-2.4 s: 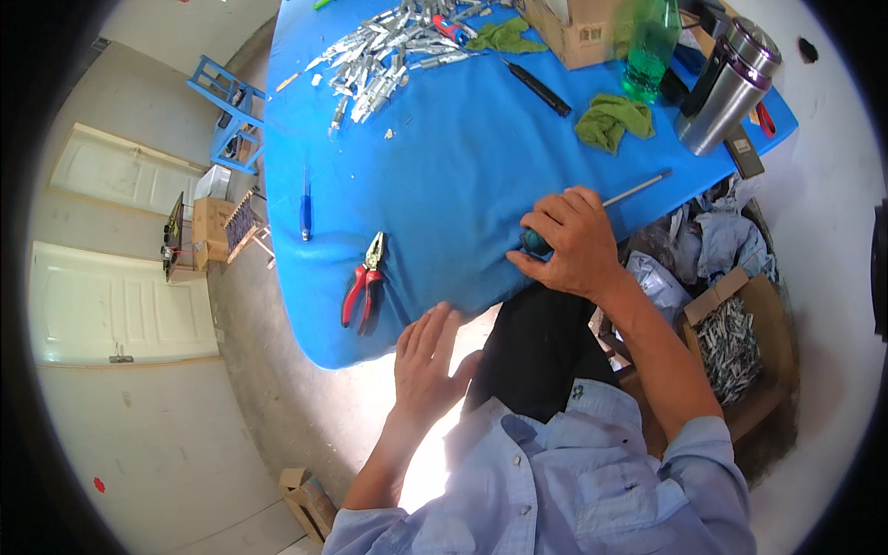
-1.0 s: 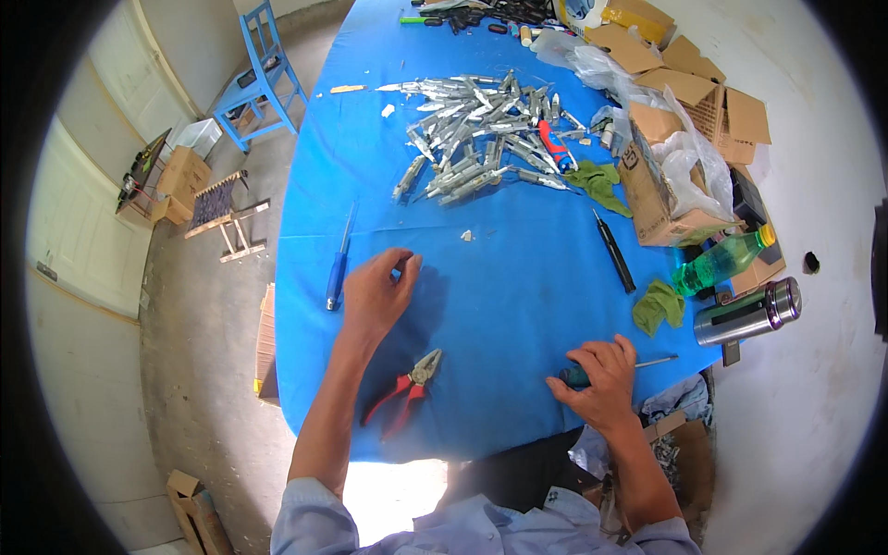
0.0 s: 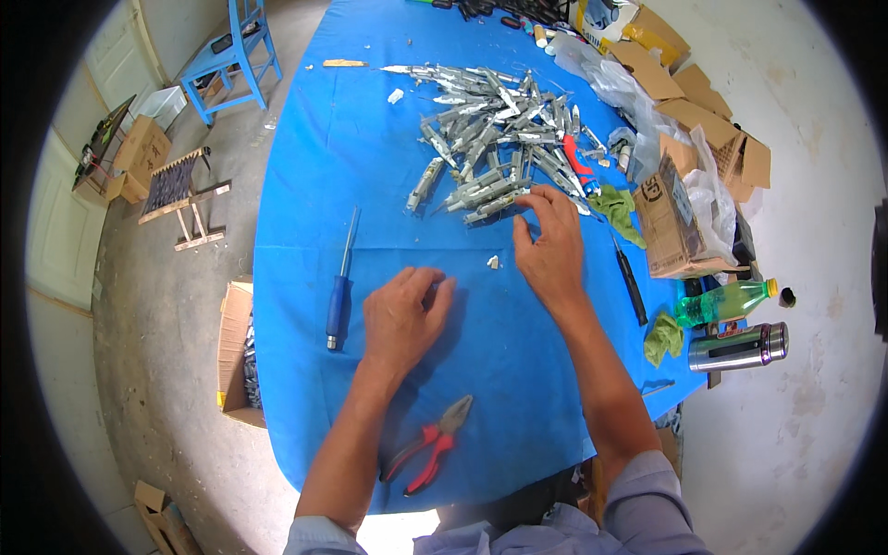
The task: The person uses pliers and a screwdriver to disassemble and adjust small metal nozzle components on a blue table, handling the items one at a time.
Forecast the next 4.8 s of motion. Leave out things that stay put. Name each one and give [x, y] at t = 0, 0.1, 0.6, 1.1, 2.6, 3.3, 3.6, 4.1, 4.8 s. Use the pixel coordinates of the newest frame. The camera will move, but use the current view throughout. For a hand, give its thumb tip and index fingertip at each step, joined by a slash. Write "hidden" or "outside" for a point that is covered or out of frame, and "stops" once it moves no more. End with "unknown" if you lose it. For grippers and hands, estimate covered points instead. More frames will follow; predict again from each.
long screwdriver with dark green handle: [644, 393] [644, 393] [644, 393] [644, 393] [644, 393] [633, 397] [579, 425] [566, 489] [563, 493]
silver metal nozzle component: [495, 207] [494, 207] [493, 208] [549, 203] [608, 362] [649, 399] [597, 433] [579, 436] [581, 446]
left hand: [448, 284]/[440, 281] [448, 283]/[440, 281] [448, 282]/[440, 282] [449, 278]/[441, 278] [478, 327]/[466, 302] [587, 419]/[591, 399] [529, 455]/[520, 438] [497, 518]/[493, 493] [491, 521]/[490, 501]
right hand: [521, 223]/[522, 203] [519, 216]/[517, 190] [509, 224]/[508, 201] [541, 219]/[545, 211] [602, 382]/[604, 370] [649, 414]/[632, 405] [610, 442]/[589, 438] [587, 451]/[567, 454] [590, 452]/[574, 460]

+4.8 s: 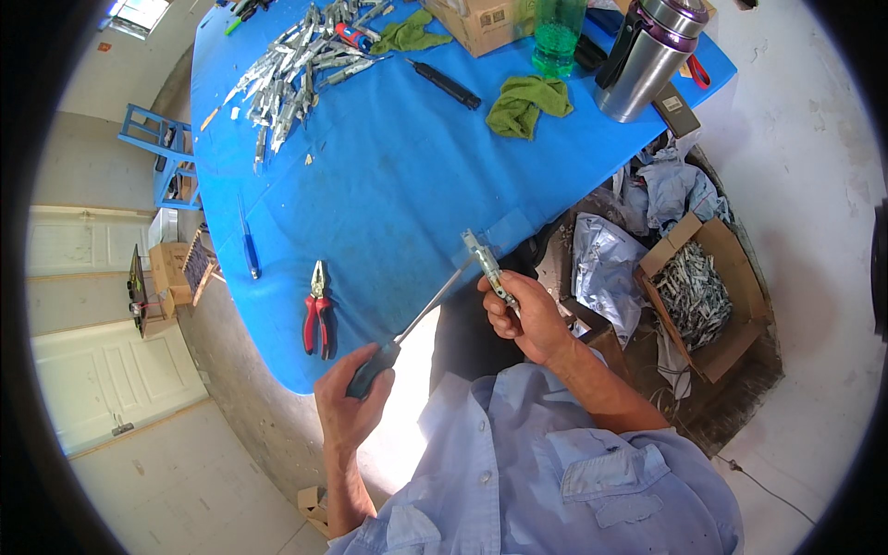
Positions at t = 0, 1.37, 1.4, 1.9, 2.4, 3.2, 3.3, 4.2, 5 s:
long screwdriver with dark green handle: [411, 327] [430, 335] [430, 335] [429, 328] [426, 332] [429, 333] [428, 334] [420, 338] [415, 332]
left hand: [384, 373]/[372, 350] [407, 386]/[404, 353] [408, 386]/[405, 354] [404, 379]/[409, 350] [402, 384]/[402, 353] [406, 381]/[412, 355] [403, 378]/[415, 356] [397, 386]/[394, 353] [394, 380]/[390, 342]
right hand: [500, 274]/[484, 288] [487, 284]/[499, 288] [486, 284]/[499, 288] stops

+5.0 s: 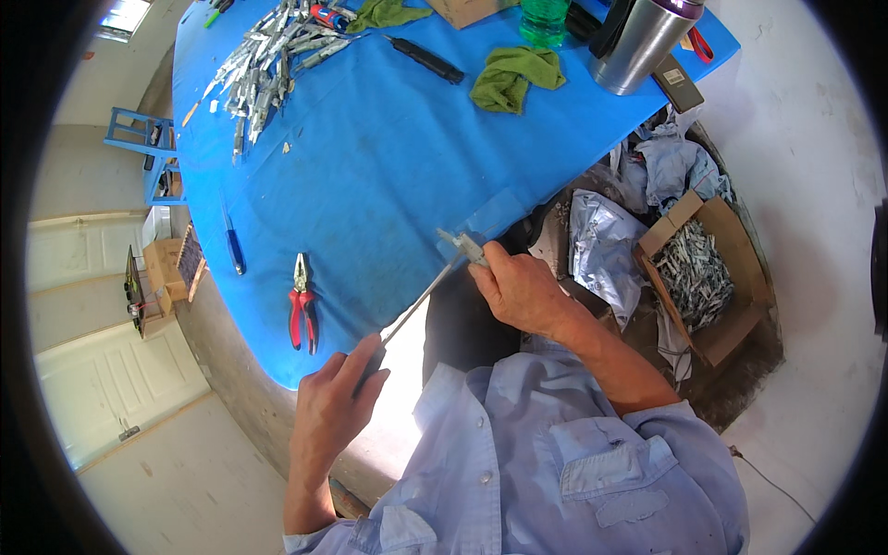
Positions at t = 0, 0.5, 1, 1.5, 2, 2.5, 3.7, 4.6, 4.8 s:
left hand: [381, 376]/[376, 337] [375, 375]/[368, 342] [376, 373]/[370, 337] [379, 371]/[375, 335] [387, 367]/[382, 339] [377, 364]/[373, 333] [388, 352]/[381, 334] stops

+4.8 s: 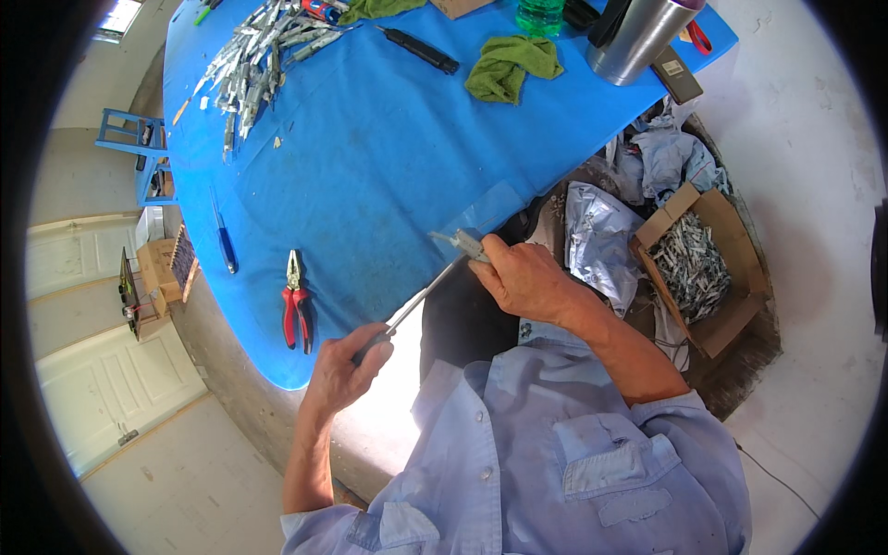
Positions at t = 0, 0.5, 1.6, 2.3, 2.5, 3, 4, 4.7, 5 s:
long screwdriver with dark green handle: [401, 316] [399, 315] [408, 309] [403, 314] [406, 321] [407, 312] [401, 324] [406, 346] [404, 344]
silver metal nozzle component: [469, 247] [469, 245] [472, 243] [470, 240] [470, 241] [474, 242] [468, 268] [476, 254] [467, 261]
left hand: [390, 346]/[385, 334] [390, 348]/[380, 330] [397, 342]/[390, 327] [393, 348]/[381, 325] [393, 355]/[381, 333] [394, 343]/[386, 322] [388, 359]/[380, 344] [399, 383]/[388, 366] [397, 379]/[390, 365]
right hand: [473, 270]/[496, 263] [474, 265]/[496, 260] [475, 268]/[491, 266] [472, 263]/[491, 263] [472, 265]/[491, 263] [478, 263]/[494, 265] [475, 266]/[463, 278] [475, 265]/[477, 246] [465, 271]/[467, 254]

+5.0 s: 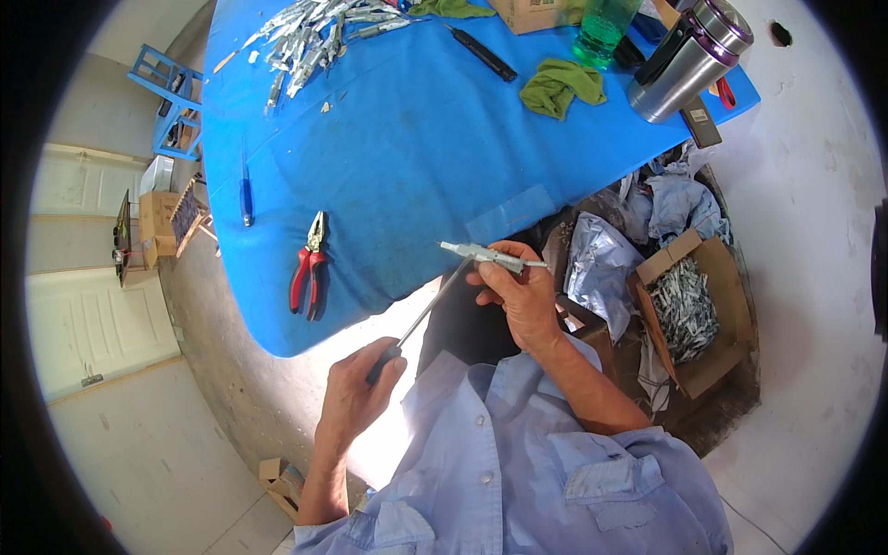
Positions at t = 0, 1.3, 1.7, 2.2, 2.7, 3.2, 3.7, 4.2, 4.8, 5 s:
long screwdriver with dark green handle: [413, 326] [421, 329] [414, 321] [422, 320] [402, 307] [408, 320] [408, 317] [412, 316] [383, 289] [375, 245]
silver metal nozzle component: [490, 255] [486, 254] [486, 253] [485, 249] [483, 253] [486, 253] [492, 253] [493, 253] [522, 263] [530, 264]
left hand: [400, 360]/[394, 345] [407, 360]/[409, 355] [394, 349]/[400, 355] [410, 369]/[395, 337] [378, 346]/[370, 318] [391, 354]/[383, 331] [386, 349]/[381, 328] [393, 346]/[385, 330] [374, 326]/[357, 311] [363, 290]/[345, 271]
right hand: [487, 263]/[490, 250] [486, 261]/[485, 255] [485, 265]/[484, 254] [485, 258]/[484, 256] [482, 265]/[484, 258] [496, 258]/[500, 249] [496, 259]/[500, 240] [497, 261]/[501, 235] [536, 260]/[533, 240] [545, 261]/[540, 242]

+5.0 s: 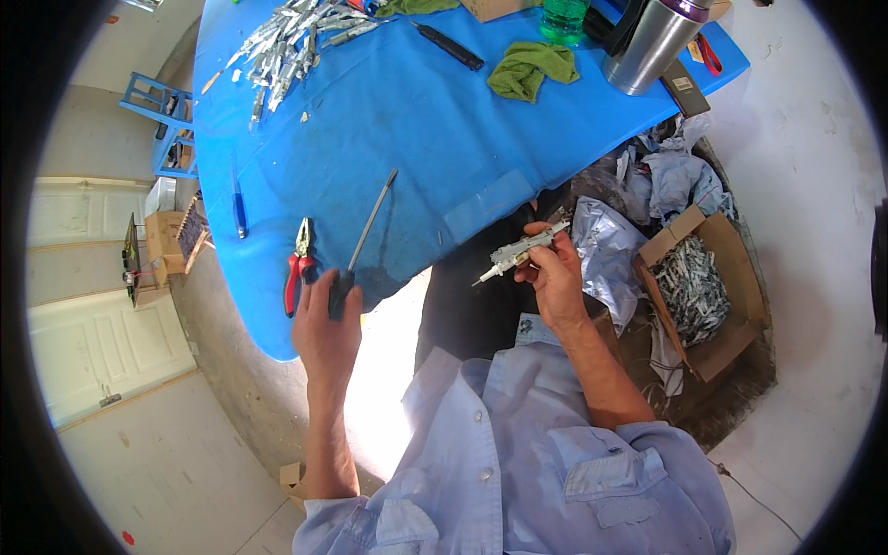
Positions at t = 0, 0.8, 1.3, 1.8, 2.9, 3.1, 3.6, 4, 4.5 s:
long screwdriver with dark green handle: [359, 246] [346, 226] stops
silver metal nozzle component: [518, 253] [511, 273] [513, 277] [535, 280] [499, 317] [499, 317] [491, 308] stops
slotted silver metal bracket: hidden hidden hidden hidden [474, 291] [465, 290] [316, 277] [699, 306] hidden
left hand: [351, 291]/[333, 273] [447, 251]/[444, 238] [392, 236]/[390, 235] [593, 292]/[611, 246] [463, 304]/[468, 298] [452, 302]/[459, 296] [300, 271]/[313, 260] [582, 332]/[607, 277] [472, 317]/[463, 291]
right hand: [532, 248]/[527, 229] [527, 266]/[521, 251] [527, 269]/[523, 254] [520, 273]/[519, 263] [521, 303]/[498, 284] [521, 307]/[499, 285] [512, 302]/[496, 289] [519, 291]/[508, 282] [509, 279]/[501, 285]

